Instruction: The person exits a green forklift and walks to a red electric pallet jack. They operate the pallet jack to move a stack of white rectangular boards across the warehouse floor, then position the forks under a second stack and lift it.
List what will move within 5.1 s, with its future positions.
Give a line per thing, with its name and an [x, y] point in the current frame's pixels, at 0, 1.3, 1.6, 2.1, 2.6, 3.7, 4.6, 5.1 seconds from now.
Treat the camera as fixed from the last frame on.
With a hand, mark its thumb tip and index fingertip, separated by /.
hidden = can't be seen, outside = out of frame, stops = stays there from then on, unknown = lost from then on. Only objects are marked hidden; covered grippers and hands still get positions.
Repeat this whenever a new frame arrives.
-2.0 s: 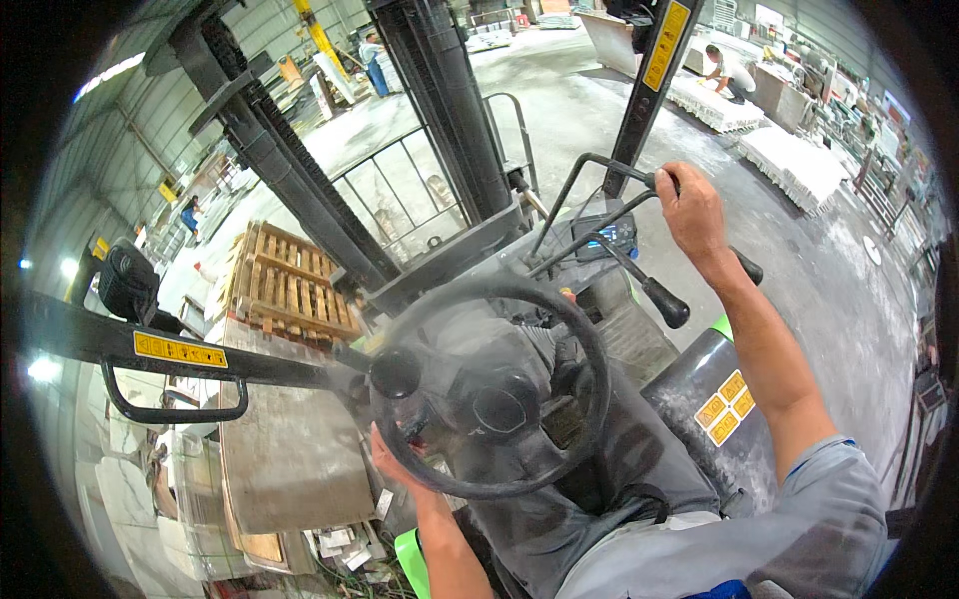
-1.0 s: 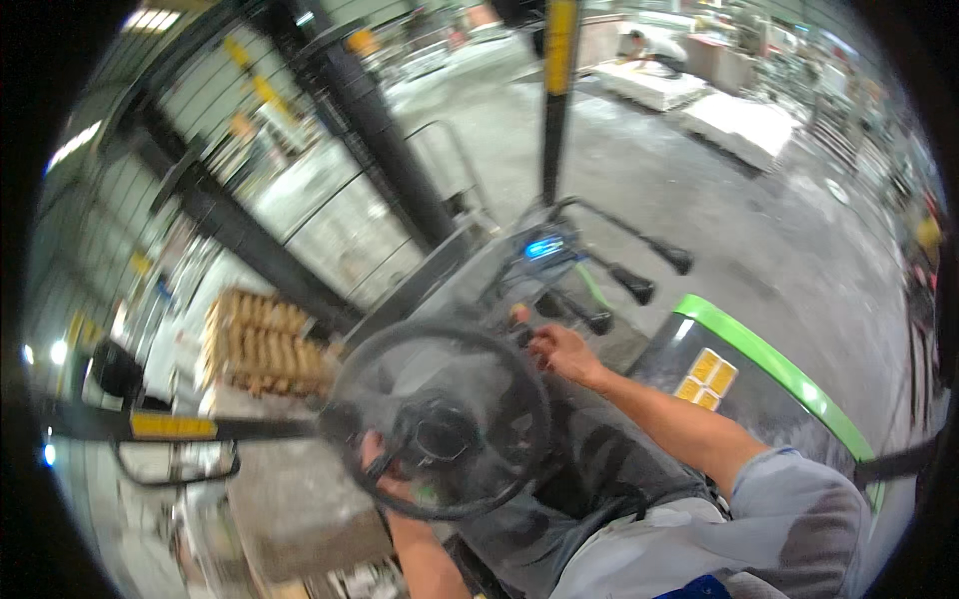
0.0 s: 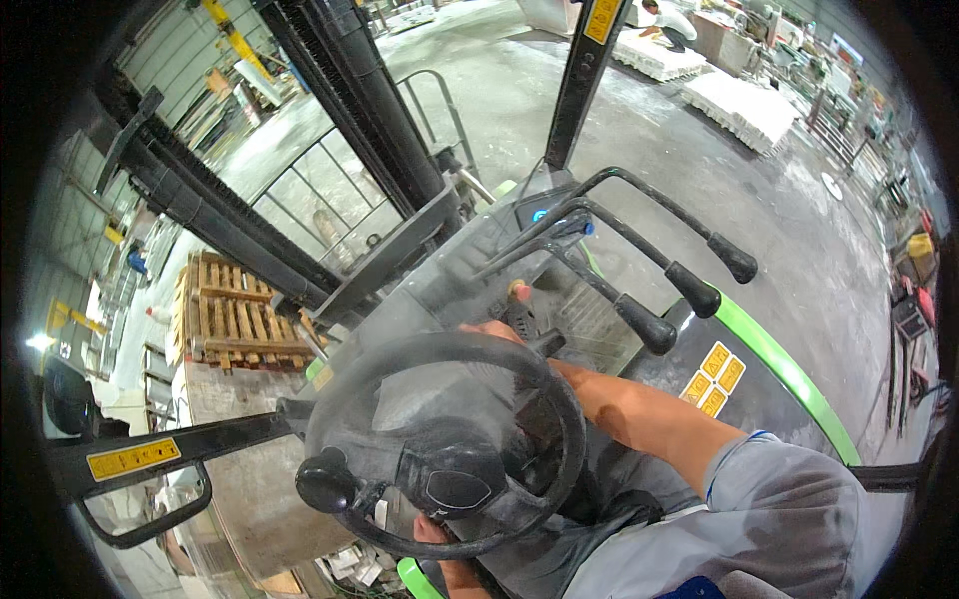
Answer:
left hand: [421, 510]/[435, 512] outside outside outside outside outside outside outside
right hand: [464, 334]/[463, 343] [480, 558]/[475, 541] [362, 533]/[364, 522] [331, 446]/[327, 442] [339, 439]/[338, 433] [350, 415]/[344, 411] [344, 465]/[342, 460] outside

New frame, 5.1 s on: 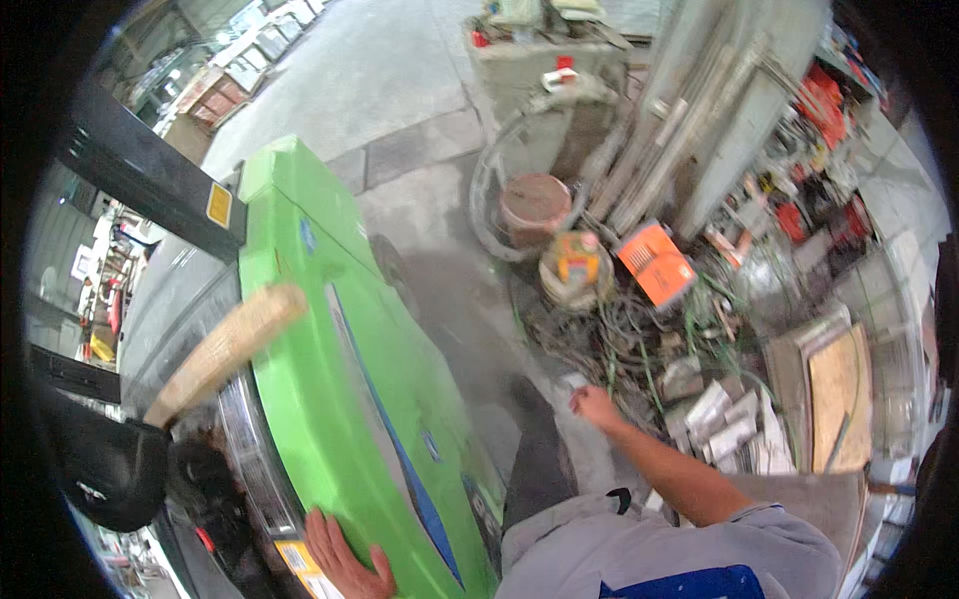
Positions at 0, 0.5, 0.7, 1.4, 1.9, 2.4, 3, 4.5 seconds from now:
left hand: [369, 545]/[330, 520] [377, 553]/[351, 537] [365, 492]/[335, 479] [350, 223]/[337, 235] [348, 187]/[343, 199] [324, 181]/[328, 191] [307, 177]/[314, 182] [192, 286]/[198, 284]
right hand: [573, 400]/[573, 400] [482, 294]/[486, 301] [451, 259]/[456, 267] [409, 210]/[413, 216] [390, 155]/[392, 160] [413, 125]/[412, 129] [321, 127]/[324, 128] [182, 240]/[185, 240]

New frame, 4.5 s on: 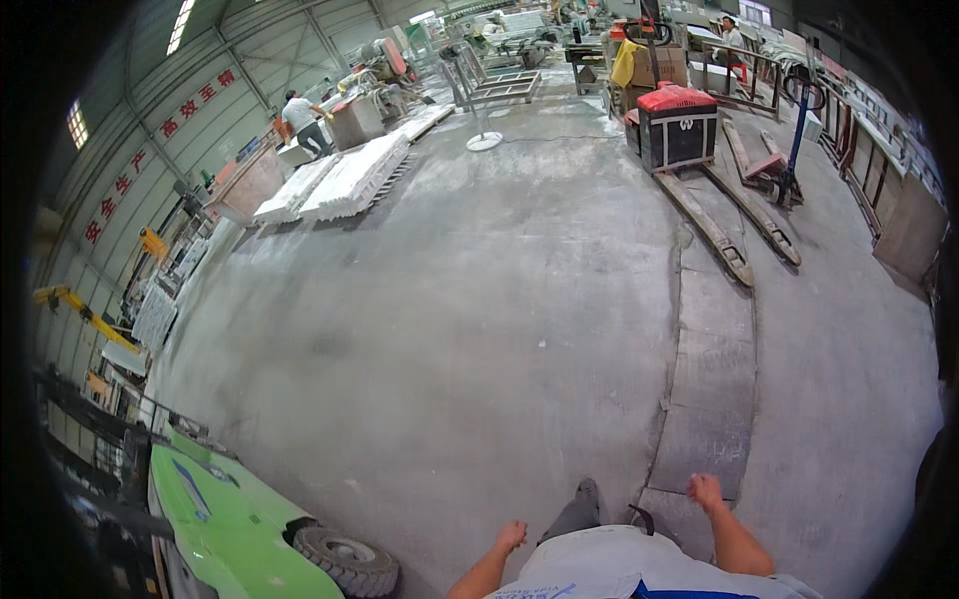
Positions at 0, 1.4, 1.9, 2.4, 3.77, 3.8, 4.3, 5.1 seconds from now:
red electric pallet jack: [676, 124] [676, 124] [676, 124] [676, 124] [676, 124] [624, 43] [629, 54] [631, 40]
left hand: [524, 523]/[525, 532] [477, 205]/[478, 212] [511, 176]/[511, 183] [521, 136]/[520, 142] [549, 93]/[549, 97] [551, 93]/[550, 97] [559, 97]/[557, 100] [590, 81]/[593, 83]
right hand: [694, 476]/[689, 485] [612, 248]/[608, 256] [605, 143]/[602, 150] [604, 148]/[600, 154] [630, 27]/[632, 32] [631, 25]/[634, 31] [649, 27]/[655, 37] [645, 24]/[647, 30]

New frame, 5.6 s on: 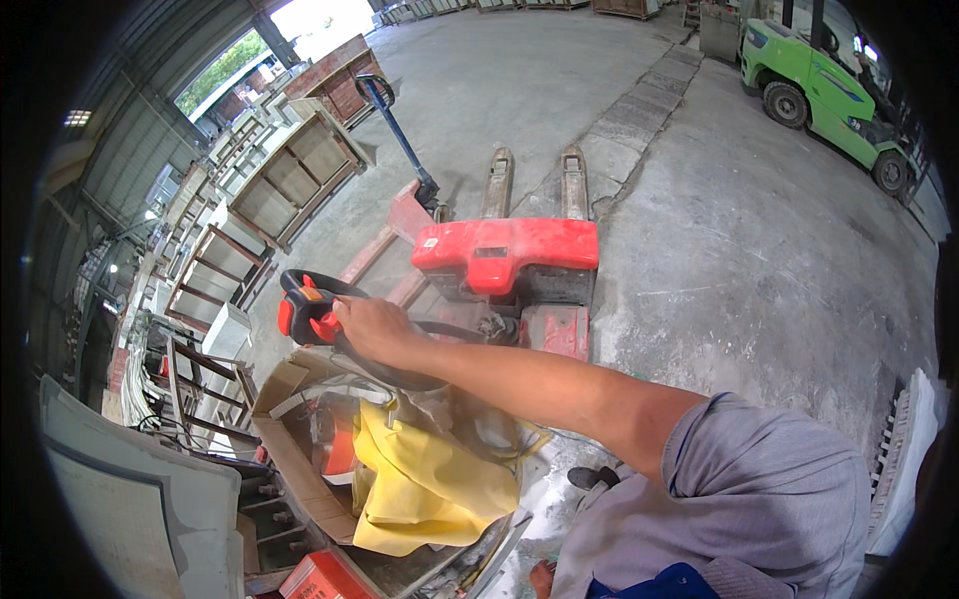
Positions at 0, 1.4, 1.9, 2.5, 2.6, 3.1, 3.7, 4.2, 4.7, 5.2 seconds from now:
red electric pallet jack: [506, 267] [518, 233] [528, 179] [558, 113] [559, 104] [531, 77] [523, 45] [517, 31] [513, 16] [515, 3]
left hand: [547, 554]/[550, 551] [542, 542]/[545, 539] [548, 532]/[552, 533] [505, 383]/[513, 387] [483, 324]/[489, 330] [460, 114]/[458, 117] [486, 69]/[481, 81] [514, 49]/[510, 56] [524, 34]/[519, 39] [525, 14]/[522, 20]
right hand: [339, 301]/[344, 307] [435, 276]/[446, 277] [557, 206]/[573, 219] [533, 168]/[551, 189] [531, 158]/[548, 178] [528, 101]/[546, 118] [531, 62]/[542, 74] [549, 41]/[559, 50] [550, 27]/[558, 33] [548, 10]/[553, 15]

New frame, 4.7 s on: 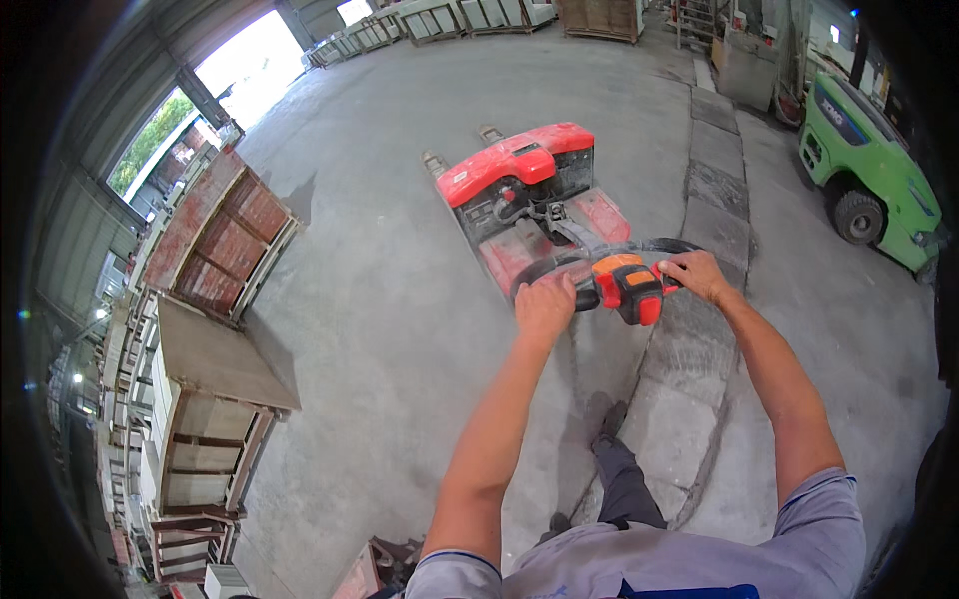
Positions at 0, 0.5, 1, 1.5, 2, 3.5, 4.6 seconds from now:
red electric pallet jack: [521, 180] [506, 82] [474, 47] [471, 26] [451, 20] [395, 20] [365, 25]
left hand: [567, 281]/[550, 298] [541, 130]/[532, 148] [511, 71]/[508, 84] [500, 41]/[497, 50] [470, 35]/[468, 42] [392, 32]/[391, 38] [358, 36]/[358, 41]
right hand: [661, 266]/[670, 273] [606, 117]/[615, 128] [557, 64]/[564, 71] [534, 32]/[542, 38] [500, 26]/[506, 30] [411, 19]/[417, 22] [373, 26]/[378, 28]

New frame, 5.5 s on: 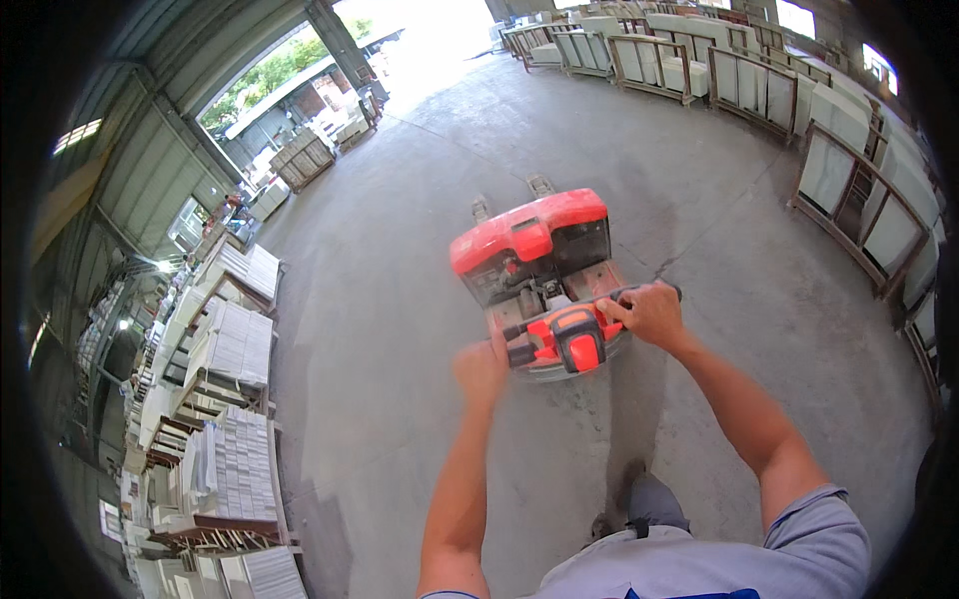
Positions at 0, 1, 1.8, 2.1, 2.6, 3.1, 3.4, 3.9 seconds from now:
red electric pallet jack: [530, 249] [467, 101] [457, 79] [449, 75] [445, 68] [438, 67] stops
left hand: [499, 333]/[491, 355] [458, 131]/[455, 144] [446, 95]/[445, 104] [441, 90]/[439, 98] [436, 82]/[434, 89] [437, 74]/[437, 79] [433, 70]/[433, 75] [431, 68]/[430, 72]
right hand: [602, 307]/[624, 314] [495, 111]/[508, 118] [474, 83]/[481, 85] [463, 79]/[472, 82] [454, 72]/[462, 75] [453, 65]/[459, 68] [449, 64]/[454, 66] [444, 61]/[448, 62]

